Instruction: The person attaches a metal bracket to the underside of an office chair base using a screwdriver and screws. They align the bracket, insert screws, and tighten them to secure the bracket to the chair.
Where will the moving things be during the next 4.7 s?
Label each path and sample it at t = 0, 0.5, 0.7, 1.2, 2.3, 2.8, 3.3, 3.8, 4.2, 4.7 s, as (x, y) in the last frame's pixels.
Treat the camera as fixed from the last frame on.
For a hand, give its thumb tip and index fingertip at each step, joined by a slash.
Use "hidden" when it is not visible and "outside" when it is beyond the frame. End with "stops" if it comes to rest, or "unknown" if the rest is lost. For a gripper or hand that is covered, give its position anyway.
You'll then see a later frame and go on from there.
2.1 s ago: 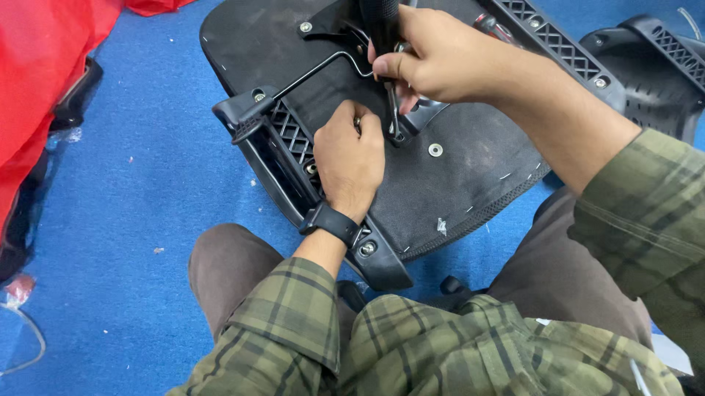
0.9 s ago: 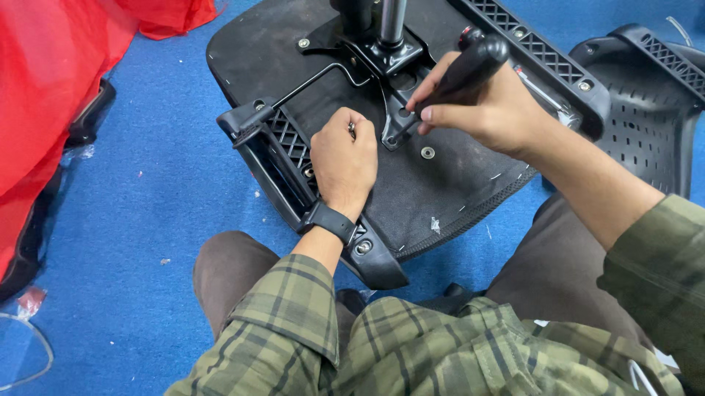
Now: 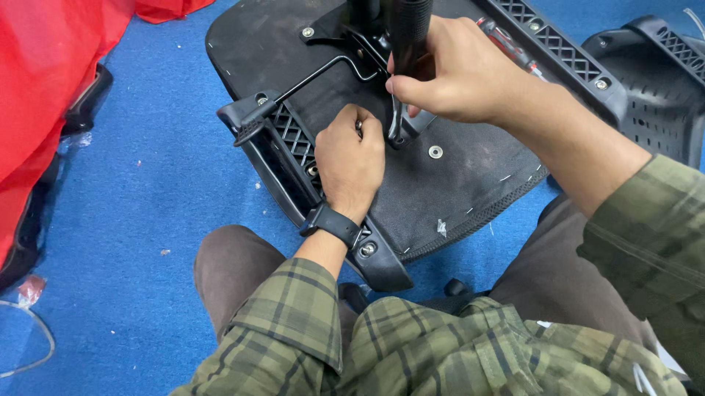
black-handled screwdriver: (404, 64) (440, 84) (454, 89) (438, 66) (516, 62) (505, 117) stops
small metal screw: (359, 129) (357, 128) (357, 127) (357, 128) (361, 125) (376, 127) (401, 130) (392, 136) (394, 131) (397, 120)
left hand: (367, 117)/(374, 121) (366, 117)/(373, 118) (367, 117)/(373, 120) (367, 118)/(373, 121) (376, 107)/(364, 116) (395, 118)/(383, 125) (408, 135)/(402, 132) (408, 144)/(403, 133) (408, 136)/(401, 123) (381, 110)/(380, 120)
right hand: (397, 87)/(400, 74) (421, 113)/(419, 95) (431, 116)/(427, 99) (415, 91)/(421, 83) (495, 66)/(533, 51) (487, 107)/(526, 103) (403, 120)/(401, 132) (393, 135)/(399, 143) (400, 125)/(397, 131) (406, 117)/(405, 112)

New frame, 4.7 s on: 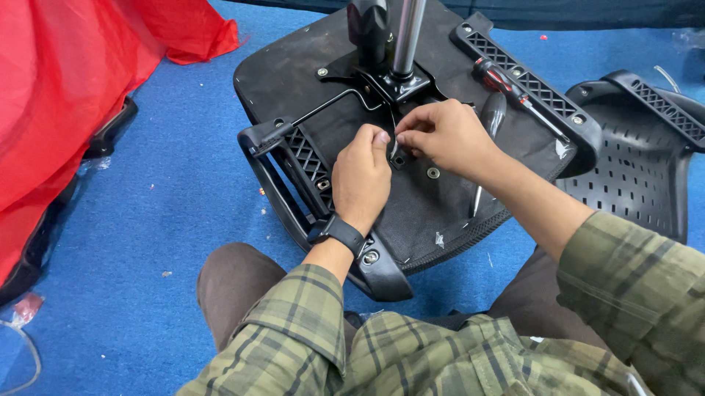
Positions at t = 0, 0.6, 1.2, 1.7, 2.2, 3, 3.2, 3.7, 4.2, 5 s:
small metal screw: (397, 141) (401, 143) (401, 145) (394, 156) (392, 158) hidden hidden hidden hidden hidden
left hand: (383, 131)/(382, 140) (379, 155)/(382, 144) (383, 158)/(386, 149) (382, 158)/(383, 152) (383, 158)/(383, 153) (379, 157)/(382, 155) stops
right hand: (405, 139)/(404, 135) (406, 144)/(406, 135) (409, 144)/(408, 135) (405, 159)/(402, 151) (399, 160)/(406, 150) (398, 159)/(399, 149) (392, 157)/(413, 153) (397, 166)/(393, 153) stops

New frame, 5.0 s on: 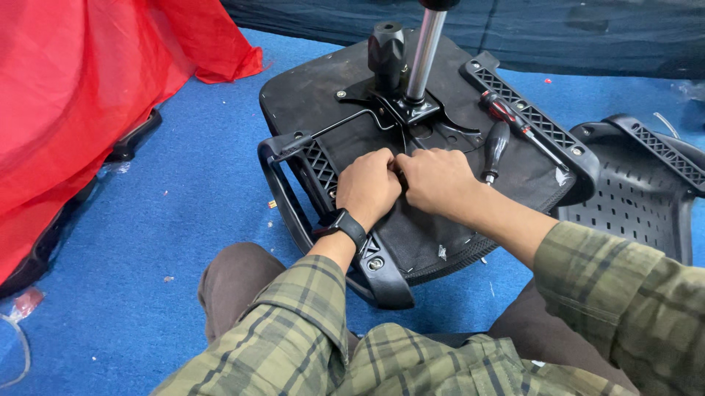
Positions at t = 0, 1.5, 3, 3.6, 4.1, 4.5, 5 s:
right hand: (411, 183)/(408, 171) (412, 176)/(415, 164) (407, 169)/(424, 179) (409, 177)/(419, 164) (405, 175)/(416, 175) (403, 169)/(423, 177) (400, 175)/(410, 165)

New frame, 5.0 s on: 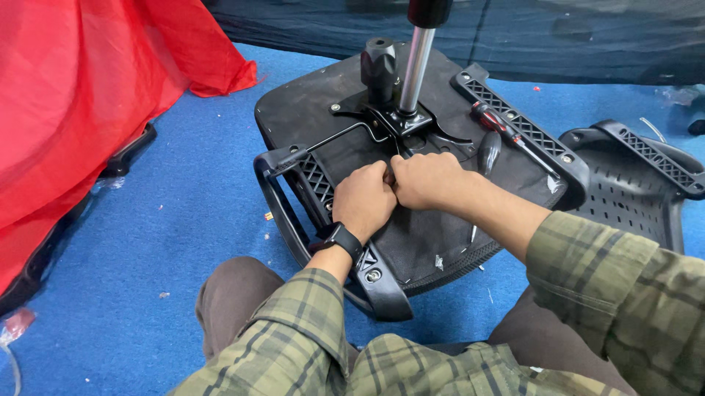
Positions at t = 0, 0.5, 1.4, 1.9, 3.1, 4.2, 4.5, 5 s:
right hand: (395, 184)/(404, 174) (399, 190)/(411, 184) (390, 182)/(415, 180) (405, 170)/(424, 167) (409, 181)/(401, 178) (401, 180)/(409, 169) (408, 184)/(399, 170) (400, 186)/(407, 179)

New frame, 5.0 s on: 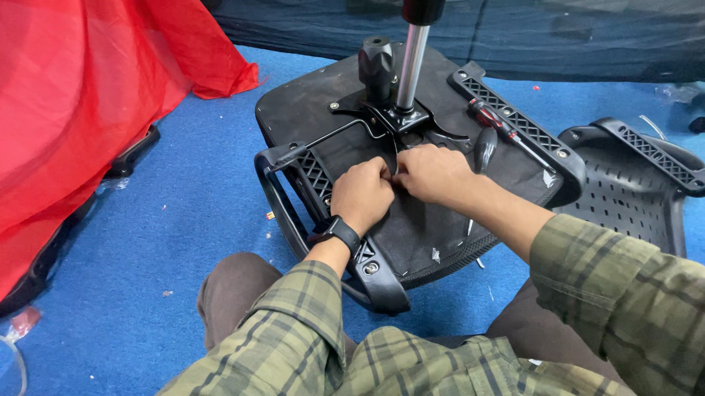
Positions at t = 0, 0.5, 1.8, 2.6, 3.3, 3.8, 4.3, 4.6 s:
small metal screw: (397, 179) (395, 179) (398, 179) (400, 180) (402, 181) (402, 181) (431, 90) (431, 175)
right hand: (400, 182)/(407, 176) (409, 182)/(391, 174) (412, 170)/(399, 153) (407, 179)/(408, 176) (410, 181)/(412, 176) (411, 181)/(414, 175) (436, 90)/(436, 91) (441, 174)/(438, 172)

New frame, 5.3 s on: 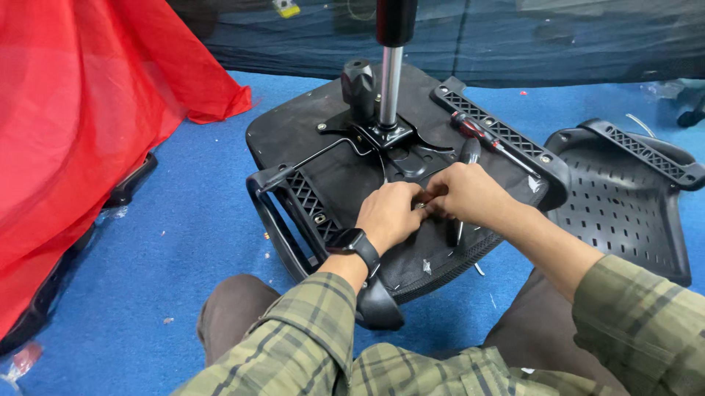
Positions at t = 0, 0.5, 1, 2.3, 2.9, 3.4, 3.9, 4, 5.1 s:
small metal screw: (424, 204) (425, 208) (406, 180) (391, 195) (387, 197) (385, 197) hidden hidden hidden
silver metal washer: (420, 206) (408, 193) (397, 180) (389, 199) (387, 199) (384, 199) hidden hidden hidden
left hand: (423, 213)/(422, 201) (424, 215)/(407, 208) (396, 179)/(393, 188) (377, 199)/(379, 196) stops
right hand: (434, 207)/(430, 200) (434, 204)/(429, 203) (419, 178)/(411, 177) (396, 189)/(395, 193) (396, 198)/(390, 190) (390, 197)/(390, 192) (386, 199)/(392, 197) (383, 199)/(401, 199) (386, 202)/(401, 196)

